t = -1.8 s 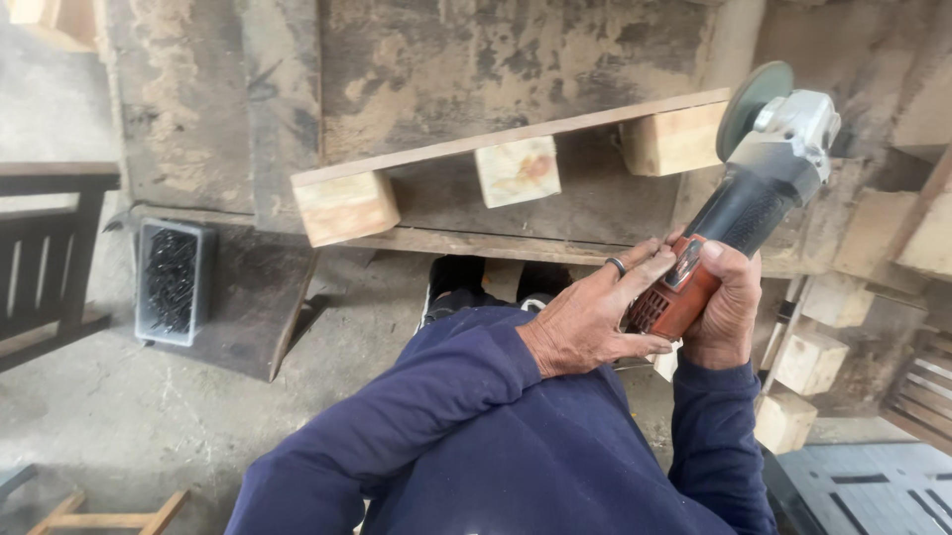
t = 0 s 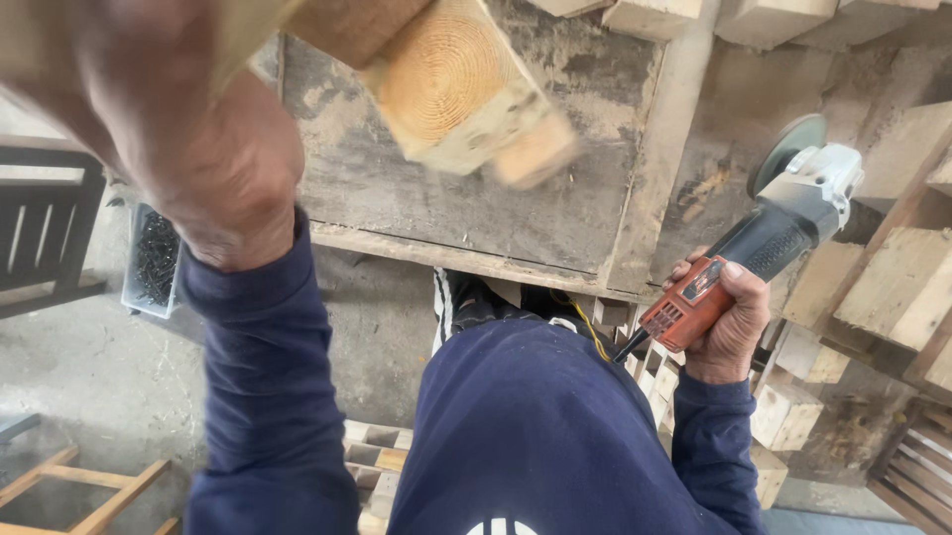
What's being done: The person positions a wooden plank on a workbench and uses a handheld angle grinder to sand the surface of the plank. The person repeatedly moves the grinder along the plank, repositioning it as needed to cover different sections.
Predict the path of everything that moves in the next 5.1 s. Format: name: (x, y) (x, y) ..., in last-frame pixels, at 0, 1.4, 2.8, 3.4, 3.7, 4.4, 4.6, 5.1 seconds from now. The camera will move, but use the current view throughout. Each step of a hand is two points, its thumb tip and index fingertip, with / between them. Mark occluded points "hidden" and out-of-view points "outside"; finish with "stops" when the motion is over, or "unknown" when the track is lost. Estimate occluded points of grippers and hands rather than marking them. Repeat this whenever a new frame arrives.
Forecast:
orange and grey angle grinder: (759, 242) (615, 277) (512, 271) (622, 316) (676, 302) (743, 297) (725, 276) (606, 172)
wooden plank with three blocks: (424, 74) (469, 163) (474, 139) (470, 145) (458, 147) (447, 162) (460, 153) (440, 157)
left hand: (237, 57)/outside (451, 212)/(419, 134) (314, 213)/(305, 154) (332, 244)/(290, 140) (578, 196)/(569, 76) (609, 152)/(626, 62) (638, 168)/(626, 50) (567, 312)/(587, 272)
right hand: (732, 271)/(701, 254) (588, 306)/(584, 283) (495, 305)/(496, 287) (578, 342)/(595, 314) (633, 326)/(651, 298) (705, 313)/(717, 290) (684, 301)/(704, 276) (594, 214)/(589, 195)

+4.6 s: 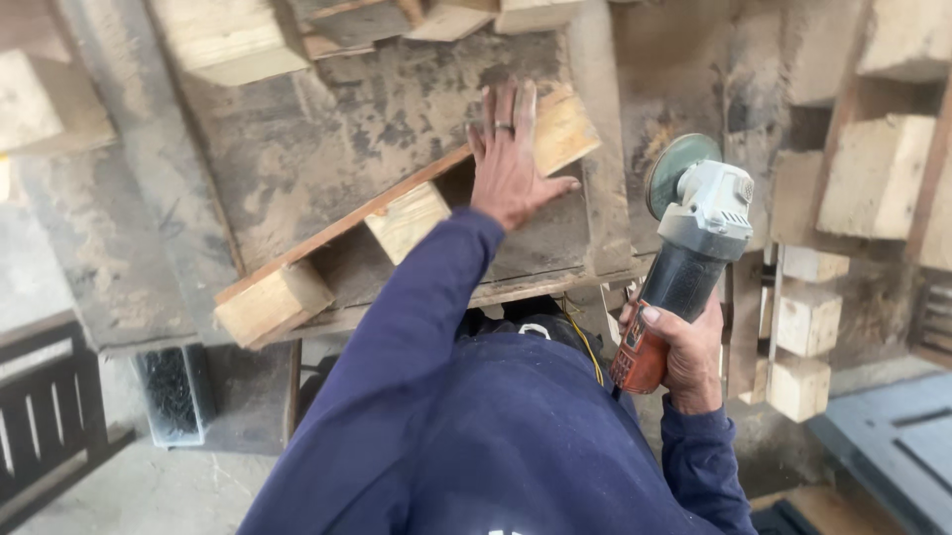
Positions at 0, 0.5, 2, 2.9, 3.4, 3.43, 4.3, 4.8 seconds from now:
orange and grey angle grinder: (680, 272) (532, 213) (288, 413) (261, 426) (248, 427) (244, 428) (232, 437) (227, 454)
wooden plank with three blocks: (405, 208) (387, 219) stops
left hand: (573, 181)/(523, 81) (540, 350)/(544, 312) (289, 422)/(303, 398) (260, 434)/(282, 407) (247, 427)/(272, 406) (244, 428)/(269, 408) (233, 432)/(259, 412) (217, 441)/(241, 420)
right hand: (647, 309)/(662, 274) (534, 255)/(527, 233) (301, 484)/(325, 394) (270, 498)/(295, 400) (247, 499)/(282, 401) (246, 501)/(281, 402) (230, 512)/(264, 409) (225, 521)/(259, 414)

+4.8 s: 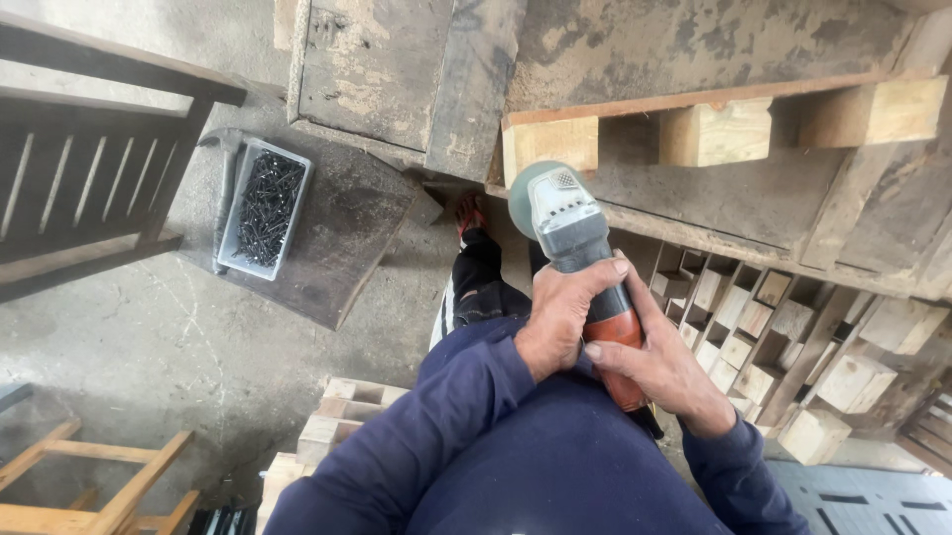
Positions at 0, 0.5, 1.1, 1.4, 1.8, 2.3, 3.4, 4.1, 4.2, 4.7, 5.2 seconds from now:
orange and grey angle grinder: (586, 275) (578, 235) (617, 238) (597, 214) (607, 226) (646, 218) (643, 212) (643, 225) (645, 226) (582, 241) (610, 247)
left hand: (617, 253)/(614, 245) (606, 221)/(607, 222) (650, 210)/(646, 206) (628, 199)/(629, 202) (637, 199)/(633, 196) (680, 206)/(676, 209) (678, 213)/(677, 211) (679, 223)/(673, 218) (682, 224)/(676, 219) (610, 238)/(606, 225) (643, 249)/(636, 236)
right hand: (587, 343)/(621, 247) (594, 303)/(612, 215) (625, 302)/(647, 218) (612, 288)/(633, 204) (613, 287)/(640, 201) (646, 285)/(679, 206) (645, 288)/(677, 203) (642, 297)/(677, 222) (645, 297)/(680, 222) (593, 316)/(613, 224) (610, 322)/(643, 233)

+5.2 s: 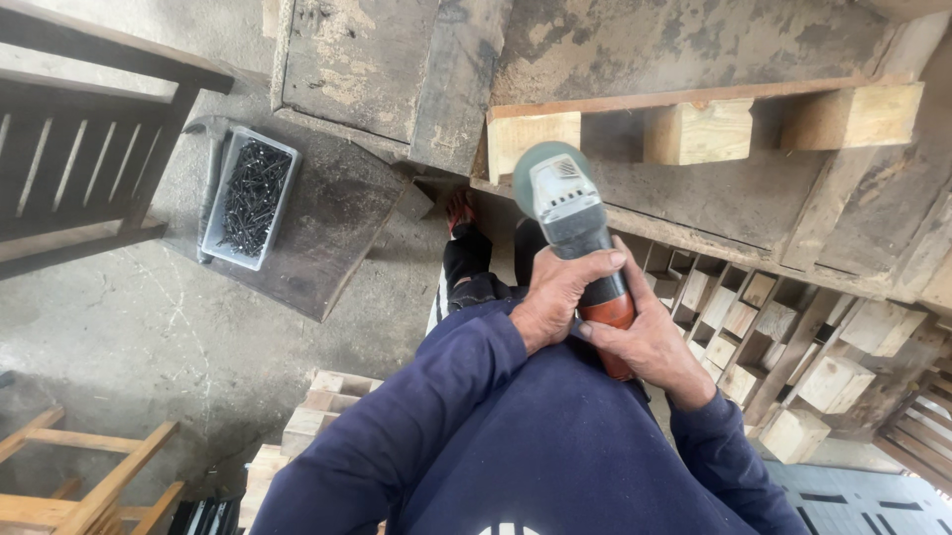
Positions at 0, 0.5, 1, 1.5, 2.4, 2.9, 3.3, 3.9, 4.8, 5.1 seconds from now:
orange and grey angle grinder: (583, 253) (624, 254) (589, 242) (615, 241) (608, 239) (603, 249) (583, 240) (560, 225) (552, 243) (547, 224)
left hand: (614, 256)/(609, 242) (660, 262)/(656, 253) (619, 241)/(617, 230) (644, 240)/(644, 233) (644, 237)/(642, 246) (638, 222)/(633, 225) (615, 212)/(613, 211) (589, 210)/(595, 219) (583, 215)/(584, 211) (575, 200)/(582, 203)
right hand: (581, 329)/(617, 239) (615, 327)/(657, 252) (584, 314)/(624, 230) (604, 309)/(646, 234) (611, 312)/(637, 239) (607, 305)/(630, 234) (586, 298)/(613, 218) (569, 291)/(595, 212) (556, 300)/(583, 211) (557, 288)/(586, 200)

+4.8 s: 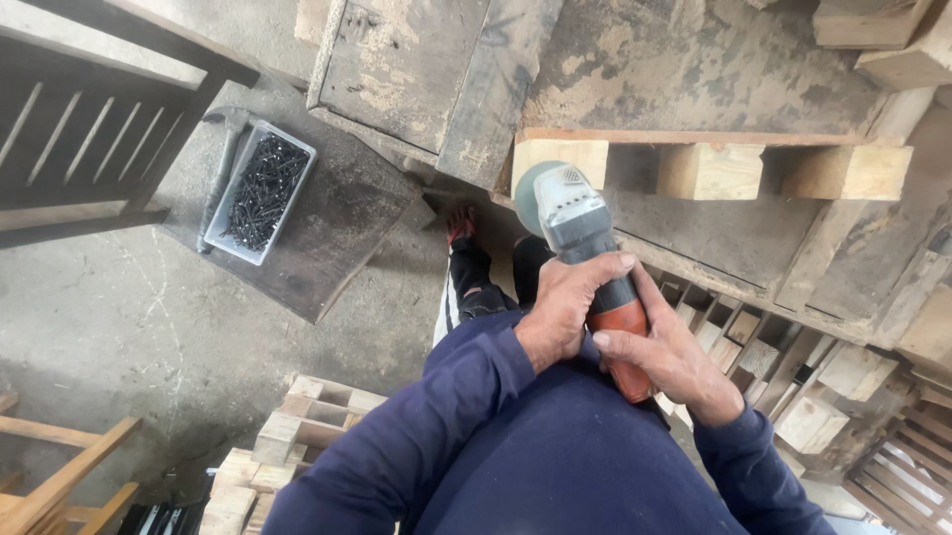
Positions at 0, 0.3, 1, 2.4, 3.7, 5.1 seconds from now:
orange and grey angle grinder: (589, 272) (585, 252) (639, 239) (621, 265) (619, 275) (607, 274)
left hand: (624, 248)/(619, 244) (617, 233)/(619, 236) (667, 229)/(667, 237) (655, 278)/(645, 255) (660, 299)/(654, 257) (649, 299)/(641, 257)
right hand: (595, 328)/(619, 244) (596, 317)/(622, 233) (651, 305)/(668, 220) (632, 343)/(650, 244) (675, 330)/(653, 255) (661, 334)/(642, 252)

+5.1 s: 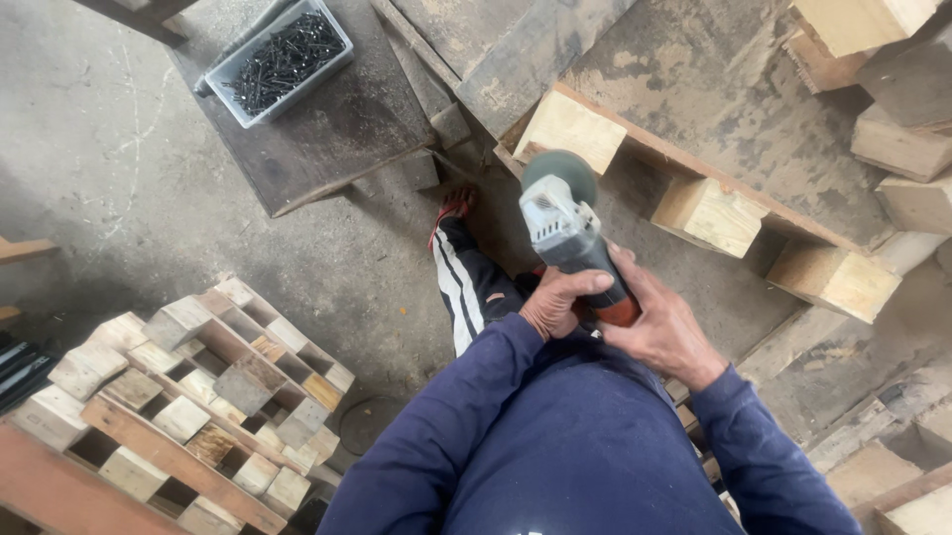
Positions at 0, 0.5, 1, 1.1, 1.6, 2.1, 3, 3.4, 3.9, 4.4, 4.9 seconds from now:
orange and grey angle grinder: (577, 250) (561, 225) (570, 238) (574, 240) (593, 253) (578, 240) (641, 264) (727, 266) (722, 314) (729, 305) (749, 304)
left hand: (605, 281)/(615, 248) (588, 252)/(602, 223) (596, 266)/(609, 235) (600, 269)/(614, 238) (619, 283)/(632, 252) (612, 272)/(621, 245) (673, 293)/(666, 263) (764, 286)/(751, 265) (757, 332)/(743, 324) (766, 320)/(752, 315) (782, 320)/(764, 313)
right hand: (603, 329)/(618, 244) (591, 303)/(595, 219) (603, 316)/(608, 232) (607, 320)/(612, 236) (621, 333)/(636, 248) (602, 326)/(621, 240) (655, 353)/(677, 265) (700, 343)/(756, 266) (684, 368)/(746, 322) (702, 358)/(749, 317) (728, 358)/(771, 311)

